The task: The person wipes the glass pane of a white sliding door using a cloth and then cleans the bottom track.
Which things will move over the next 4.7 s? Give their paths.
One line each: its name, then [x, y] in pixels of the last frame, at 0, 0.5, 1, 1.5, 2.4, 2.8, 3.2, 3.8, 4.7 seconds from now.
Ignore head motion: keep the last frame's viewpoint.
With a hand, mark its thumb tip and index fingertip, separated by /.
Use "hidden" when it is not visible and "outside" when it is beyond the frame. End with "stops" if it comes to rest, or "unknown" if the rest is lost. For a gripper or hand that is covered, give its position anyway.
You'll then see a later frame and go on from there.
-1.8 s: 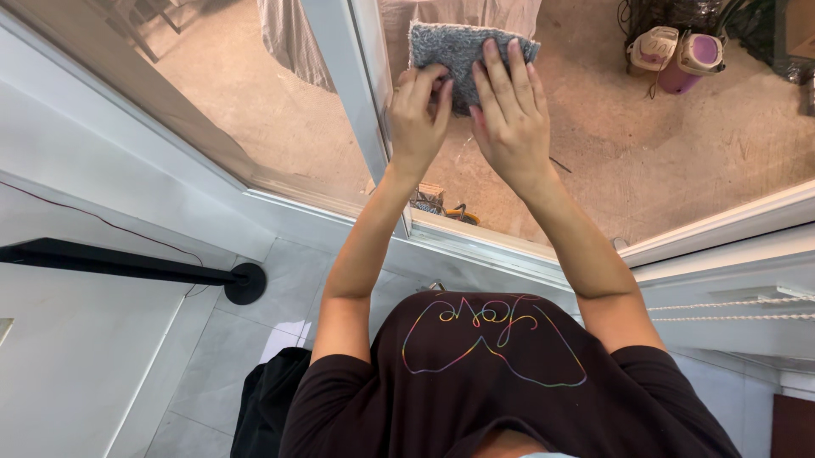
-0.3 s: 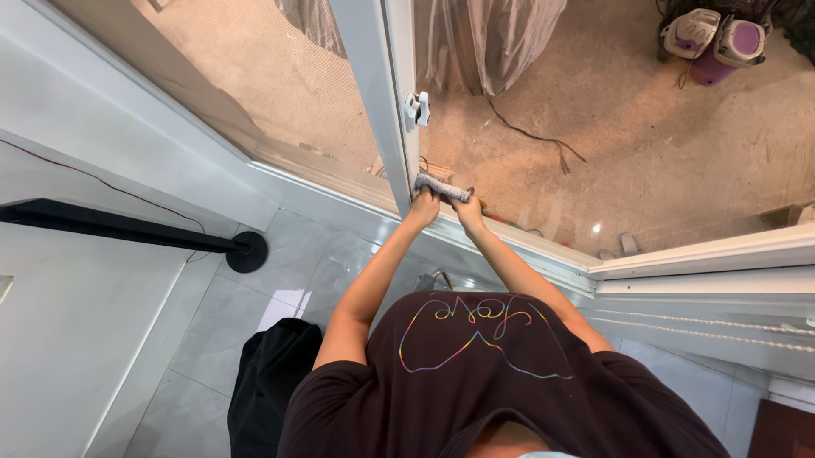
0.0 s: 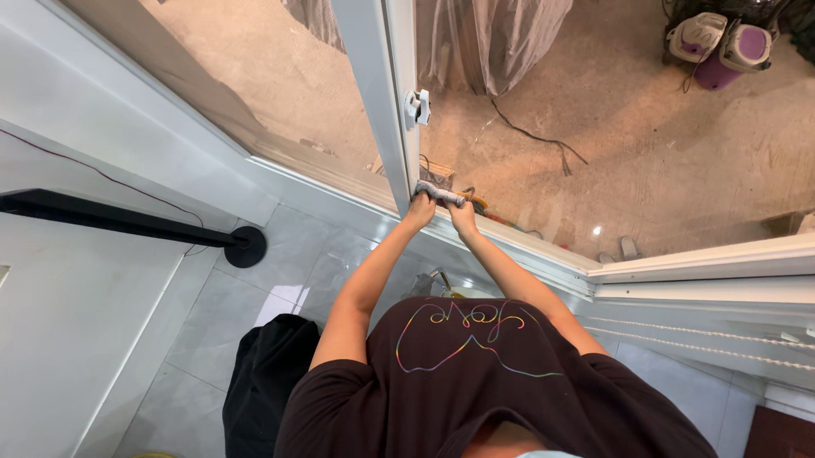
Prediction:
gray folded cleaning cloth: [441, 196] [461, 134] [465, 137] [444, 190] [443, 212] [467, 183] [548, 101] [509, 186] [484, 235]
left hand: [445, 180]/[437, 184] [450, 132]/[441, 134] [458, 156]/[447, 137] [442, 188]/[431, 179] [451, 200]/[442, 201] [463, 180]/[451, 181] [541, 103]/[510, 113] [503, 190]/[487, 188] [495, 226]/[504, 193]
right hand: [439, 188]/[435, 187] [468, 141]/[458, 138] [478, 144]/[465, 142] [450, 194]/[444, 188] [438, 212]/[436, 203] [473, 195]/[468, 188] [559, 121]/[547, 114] [515, 198]/[511, 191] [477, 231]/[479, 222]

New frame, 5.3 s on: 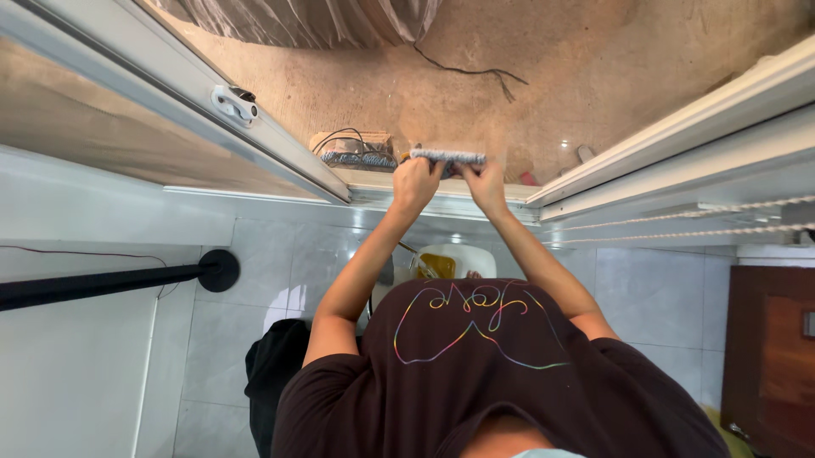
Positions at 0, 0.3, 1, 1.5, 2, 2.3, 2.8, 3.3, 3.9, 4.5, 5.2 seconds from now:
gray folded cleaning cloth: [448, 160] [499, 93] [502, 124] [473, 175] [467, 182] [470, 181] [523, 147] [708, 34] [544, 163] [507, 193] [502, 196]
left hand: [443, 161]/[429, 176] [497, 93]/[465, 111] [495, 125]/[473, 132] [471, 175]/[456, 185] [495, 183]/[464, 147] [477, 185]/[460, 191] [515, 149]/[501, 159] [691, 41]/[647, 58] [534, 167]/[519, 171] [511, 200]/[492, 189] [507, 214]/[488, 188]
right hand: [460, 165]/[456, 165] [518, 98]/[505, 107] [515, 129]/[505, 126] [475, 172]/[471, 168] [461, 175]/[458, 168] [467, 168]/[464, 165] [537, 147]/[526, 151] [724, 48]/[687, 63] [554, 167]/[544, 167] [507, 182]/[513, 172] [504, 180]/[505, 176]

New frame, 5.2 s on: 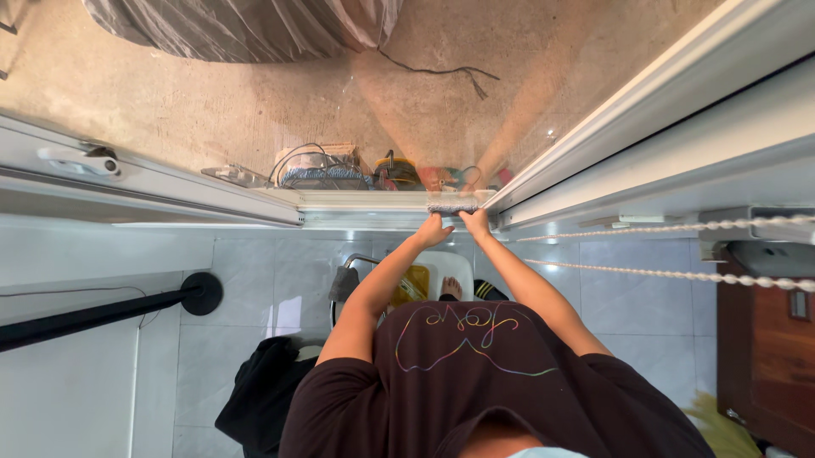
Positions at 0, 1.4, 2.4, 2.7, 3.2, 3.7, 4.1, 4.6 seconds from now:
gray folded cleaning cloth: [452, 210] [453, 83] [396, 213] [396, 210] [429, 141] outside outside outside
left hand: [462, 225]/[442, 199] [435, 83]/[411, 96] [404, 222]/[393, 213] [407, 223]/[394, 214] [421, 142]/[413, 155] [444, 8]/outside outside outside
right hand: [446, 196]/[449, 191] [466, 85]/[450, 92] [377, 211]/[384, 201] [378, 204]/[387, 199] [439, 141]/[447, 148] outside outside outside

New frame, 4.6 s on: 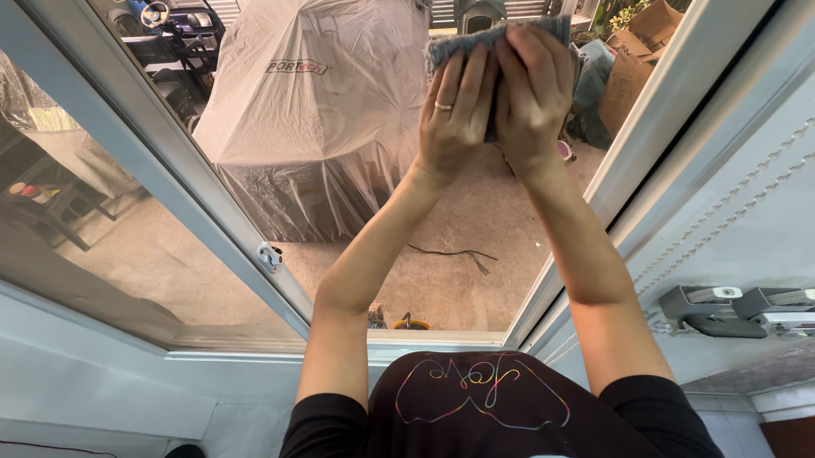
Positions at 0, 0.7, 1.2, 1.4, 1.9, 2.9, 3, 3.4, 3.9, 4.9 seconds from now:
gray folded cleaning cloth: [497, 70] [480, 94] outside [459, 67] outside [413, 24] [416, 20] [423, 119] [410, 75] [396, 54]
left hand: [482, 85]/[488, 55] [474, 102]/[473, 63] [465, 9]/outside [447, 91]/[449, 45] [417, 17]/outside [402, 50]/outside [404, 47]/outside [411, 141]/[410, 102] [403, 96]/[393, 48] [391, 75]/[381, 24]
right hand: [504, 67]/[507, 45] [484, 92]/[489, 62] outside [455, 79]/[463, 35] [428, 13]/outside [406, 47]/outside [408, 42]/outside [420, 134]/[428, 97] [407, 94]/[415, 46] [397, 76]/[405, 25]

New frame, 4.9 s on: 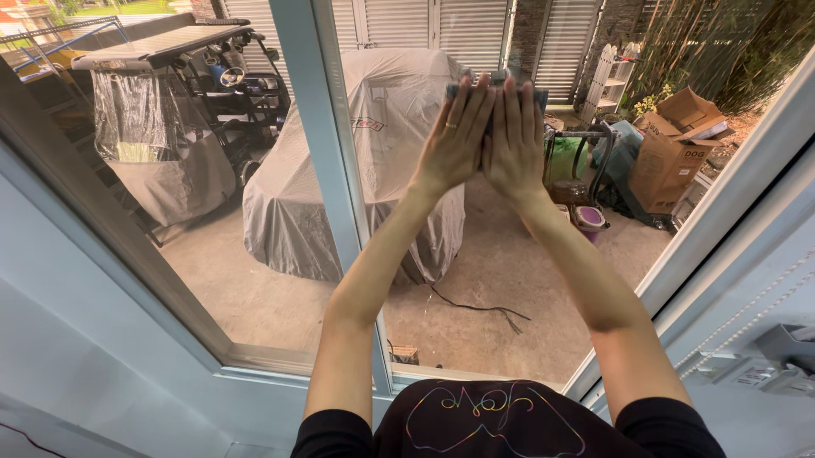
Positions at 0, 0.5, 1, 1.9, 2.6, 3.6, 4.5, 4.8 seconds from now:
gray folded cleaning cloth: [494, 112] [462, 156] [436, 93] [414, 115] [385, 107] [412, 257] [413, 268] [415, 298]
left hand: [485, 128]/[489, 87] [457, 173]/[456, 138] [430, 111]/[426, 67] [402, 147]/[400, 110] [385, 132]/[368, 99] [415, 271]/[402, 251] [418, 300]/[409, 275] [421, 327]/[410, 300]
right hand: [490, 129]/[504, 91] [459, 173]/[469, 140] [435, 113]/[443, 72] [412, 129]/[412, 93] [388, 133]/[382, 94] [428, 287]/[418, 273] [424, 292]/[418, 271] [426, 314]/[419, 295]

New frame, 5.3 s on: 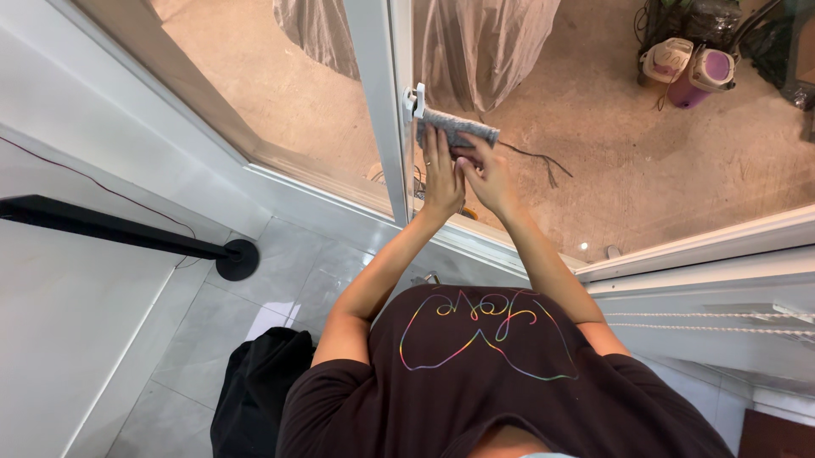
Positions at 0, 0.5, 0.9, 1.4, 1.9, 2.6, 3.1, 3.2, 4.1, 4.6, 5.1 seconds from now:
gray folded cleaning cloth: [456, 135] [444, 152] [444, 159] [436, 196] [434, 198] [437, 219] [436, 224] [436, 226] [465, 239] [510, 249] [543, 263]
left hand: [461, 158]/[439, 128] [446, 175]/[429, 147] [440, 185]/[428, 157] [428, 217]/[423, 190] [421, 186]/[429, 190] [433, 198]/[442, 195] [443, 202]/[449, 199] [445, 203]/[450, 201] [494, 217]/[492, 218] [542, 233]/[544, 234] [579, 252]/[582, 245]
right hand: [461, 159]/[463, 131] [447, 173]/[450, 148] [450, 182]/[451, 158] [438, 214]/[439, 192] [440, 220]/[441, 200] [434, 240]/[434, 220] [433, 231]/[431, 221] [432, 232]/[430, 224] [452, 242]/[453, 243] [498, 249]/[497, 250] [533, 262]/[533, 258]

